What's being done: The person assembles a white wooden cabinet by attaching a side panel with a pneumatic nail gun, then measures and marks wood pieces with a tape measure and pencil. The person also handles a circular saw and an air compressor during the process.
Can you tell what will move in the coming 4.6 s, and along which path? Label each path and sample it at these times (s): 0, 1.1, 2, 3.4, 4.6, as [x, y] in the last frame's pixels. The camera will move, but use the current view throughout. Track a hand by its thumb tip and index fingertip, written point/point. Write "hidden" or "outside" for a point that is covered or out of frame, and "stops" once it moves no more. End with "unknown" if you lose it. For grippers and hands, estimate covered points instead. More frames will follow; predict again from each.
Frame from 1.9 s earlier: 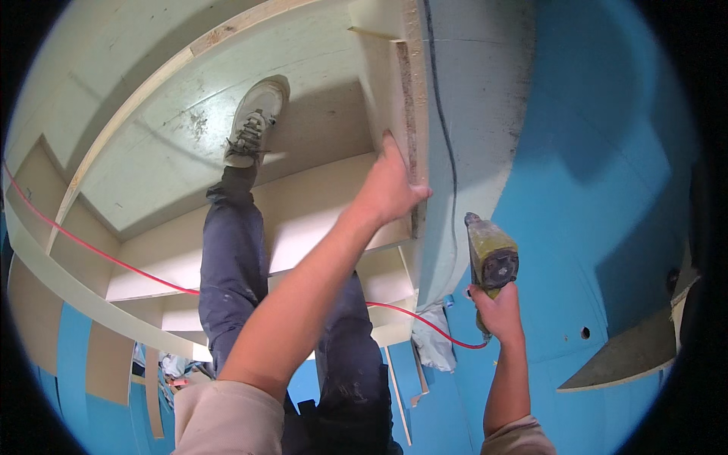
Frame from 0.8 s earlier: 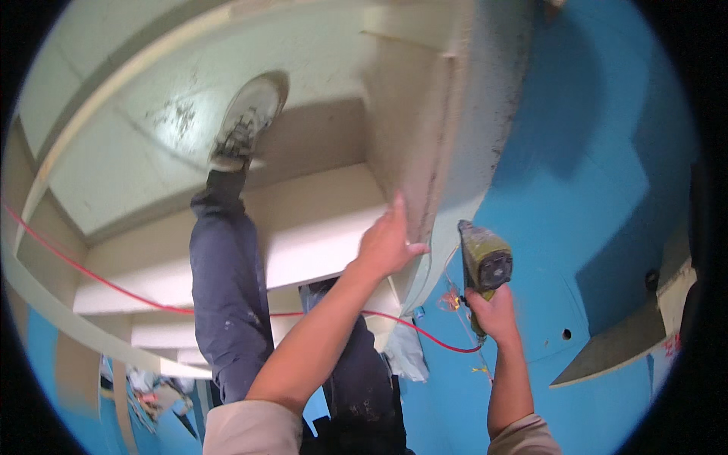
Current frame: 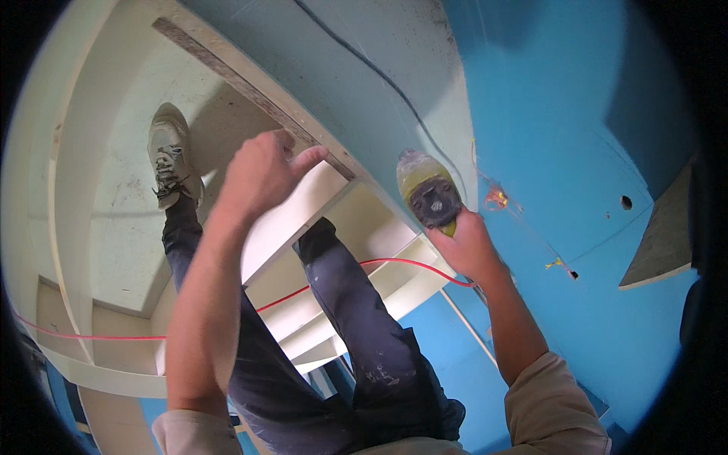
green pneumatic nail gun: [430, 199] [395, 231] [436, 213] outside outside
red air hose: [409, 262] [272, 303] [416, 306] [519, 98] [297, 199]
long white shelf board: [68, 171] [43, 205] [65, 200] [61, 221] [62, 171]
left hand: [322, 151]/[283, 159] [96, 91]/[87, 80] [129, 109]/[128, 107] [118, 104]/[124, 96] [122, 92]/[125, 91]
right hand: [430, 231]/[439, 205] [412, 258]/[413, 227] [444, 256]/[446, 219] outside outside

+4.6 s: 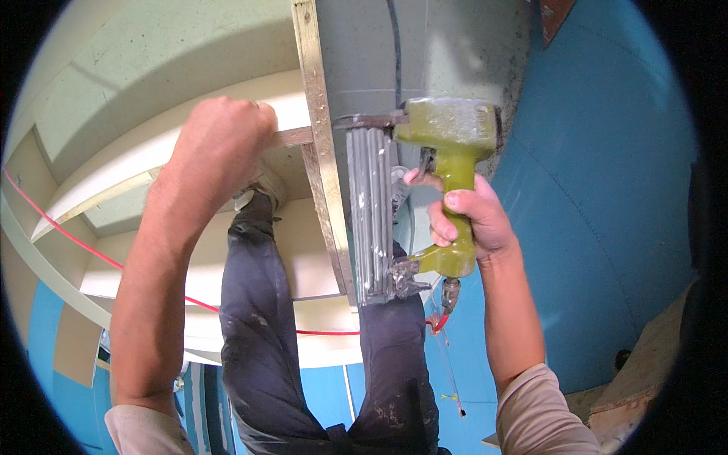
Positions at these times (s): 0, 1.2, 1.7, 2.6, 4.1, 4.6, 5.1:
green pneumatic nail gun: [446, 165] [447, 169] [448, 164] [408, 105] [549, 369] hidden hidden
red air hose: [330, 333] [328, 332] [325, 328] [422, 251] [112, 224] [50, 272] [57, 306]
long white shelf board: [154, 150] [160, 148] [161, 146] [241, 160] [84, 172] stops
left hand: [244, 136]/[247, 137] [254, 135]/[252, 136] [249, 134]/[252, 134] [207, 182]/[251, 111] [311, 364]/[306, 322] [182, 414]/[186, 407] [353, 358]/[355, 350]
right hand: [454, 199]/[422, 169] [459, 199]/[424, 171] [457, 195]/[428, 165] [411, 124]/[393, 109] [547, 341]/[548, 336] [683, 259]/[673, 234] unknown

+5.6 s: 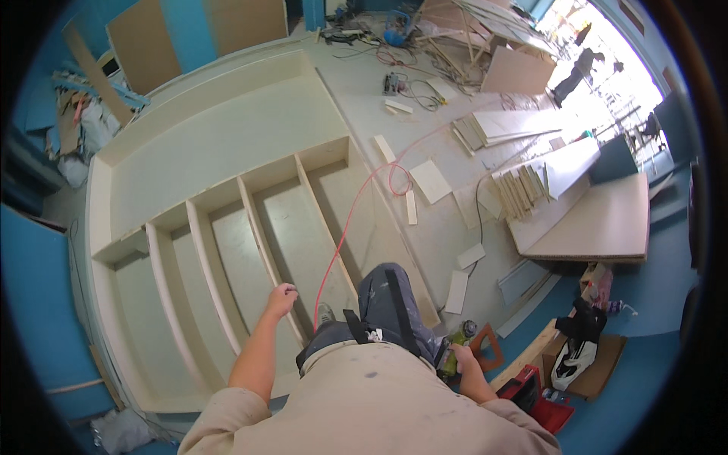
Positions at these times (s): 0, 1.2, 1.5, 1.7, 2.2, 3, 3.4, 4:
green pneumatic nail gun: [457, 345] [428, 284] [434, 279] [437, 251] [436, 202] [449, 155] [441, 149] [441, 149]
red air hose: [341, 241] [387, 154] [405, 148] [411, 130] [407, 125] [469, 145] [455, 128] [450, 110]
left hand: [294, 294]/[294, 291] [309, 222]/[305, 226] [299, 180]/[302, 180] [324, 121]/[323, 123] [341, 139]/[337, 142] [380, 81]/[377, 83] [381, 47]/[378, 47] [418, 31]/[415, 33]
right hand: [450, 347]/[450, 348] [444, 250]/[445, 262] [463, 243]/[462, 242] [456, 216]/[457, 222] [459, 159]/[462, 161] [477, 127]/[479, 133] [464, 114]/[464, 112] [455, 100]/[453, 103]

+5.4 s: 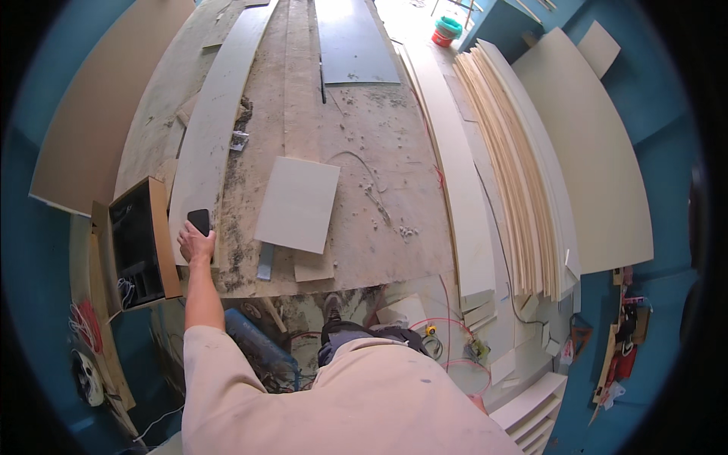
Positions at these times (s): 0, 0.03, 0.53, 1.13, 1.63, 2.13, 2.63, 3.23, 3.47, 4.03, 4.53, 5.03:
red air hose: [469, 364] [472, 365] [450, 319] [454, 322] [480, 352] [435, 319] stops
black smartphone: [199, 224] [207, 224] [295, 208] [284, 221] hidden hidden hidden hidden hidden hidden hidden hidden
yellow tape measure: [430, 330] [430, 330] [430, 330] [430, 330] [430, 330] [430, 330] [434, 338] [437, 327] [459, 335] [502, 348] [517, 384] [505, 423]
left hand: [210, 234]/[187, 223] [218, 233]/[194, 219] [314, 225]/[295, 202] [382, 330]/[378, 321] [424, 354]/[421, 344] [391, 351]/[390, 334] [408, 344]/[410, 328] [436, 334]/[432, 330] [434, 269]/[435, 261] [497, 351]/[498, 346] [513, 386]/[512, 380] [503, 424]/[501, 420]
right hand: [462, 397]/[462, 397] [462, 401]/[462, 400] [453, 360]/[455, 355] [462, 384]/[459, 383] [467, 364]/[464, 363] [414, 340]/[421, 339] [432, 338]/[434, 338] [413, 398]/[402, 402] [406, 404]/[400, 403] [412, 406]/[405, 406] [440, 434]/[432, 437] [431, 424]/[425, 422]

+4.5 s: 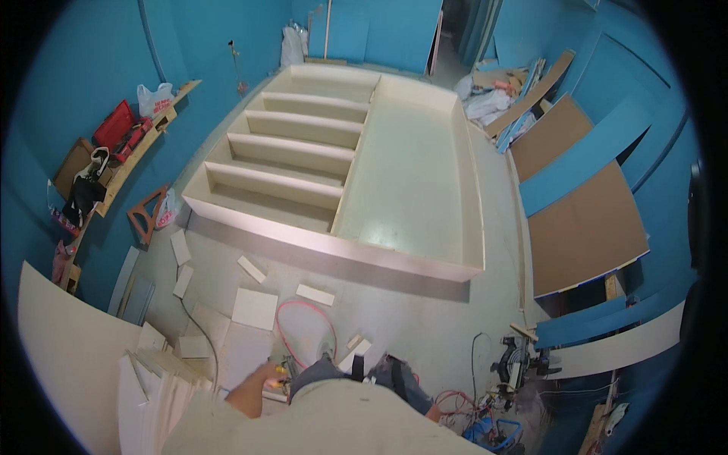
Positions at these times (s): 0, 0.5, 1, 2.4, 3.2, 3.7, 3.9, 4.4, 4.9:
yellow tape measure: [279, 372] [315, 317] [347, 227] [377, 138] [391, 55] [381, 60] [386, 63] [387, 93] [372, 112]
wooden pencil: hidden hidden [476, 219] hidden hidden hidden hidden [389, 76] [385, 82]
left hand: [288, 378]/[284, 378] [321, 318]/[318, 318] [354, 220]/[341, 225] [379, 131]/[375, 137] [394, 53]/[389, 55] [382, 76]/[382, 78] [387, 77]/[388, 78] [389, 99]/[390, 100] [374, 115]/[376, 117]
right hand: [422, 403]/[429, 399] [421, 417]/[423, 417] [465, 218]/[463, 221] [462, 117]/[463, 119] [396, 54]/[395, 56] [382, 43]/[382, 43] [377, 50]/[379, 50] [386, 80]/[387, 82] [385, 85]/[386, 85]

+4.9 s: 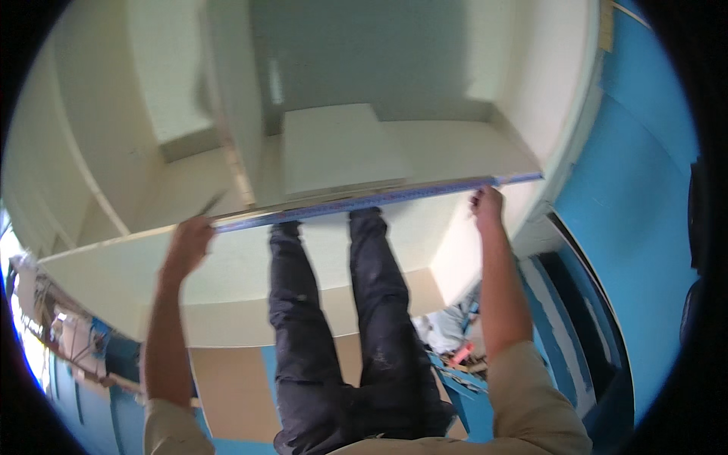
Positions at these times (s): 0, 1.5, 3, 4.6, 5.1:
yellow tape measure: [200, 235] [192, 248] [185, 242] outside hidden
wooden pencil: [496, 185] [503, 172] [502, 170] hidden hidden
left hand: [210, 232]/[209, 235] [210, 222]/[199, 231] [211, 223]/[198, 231] [216, 440]/[226, 423] unknown

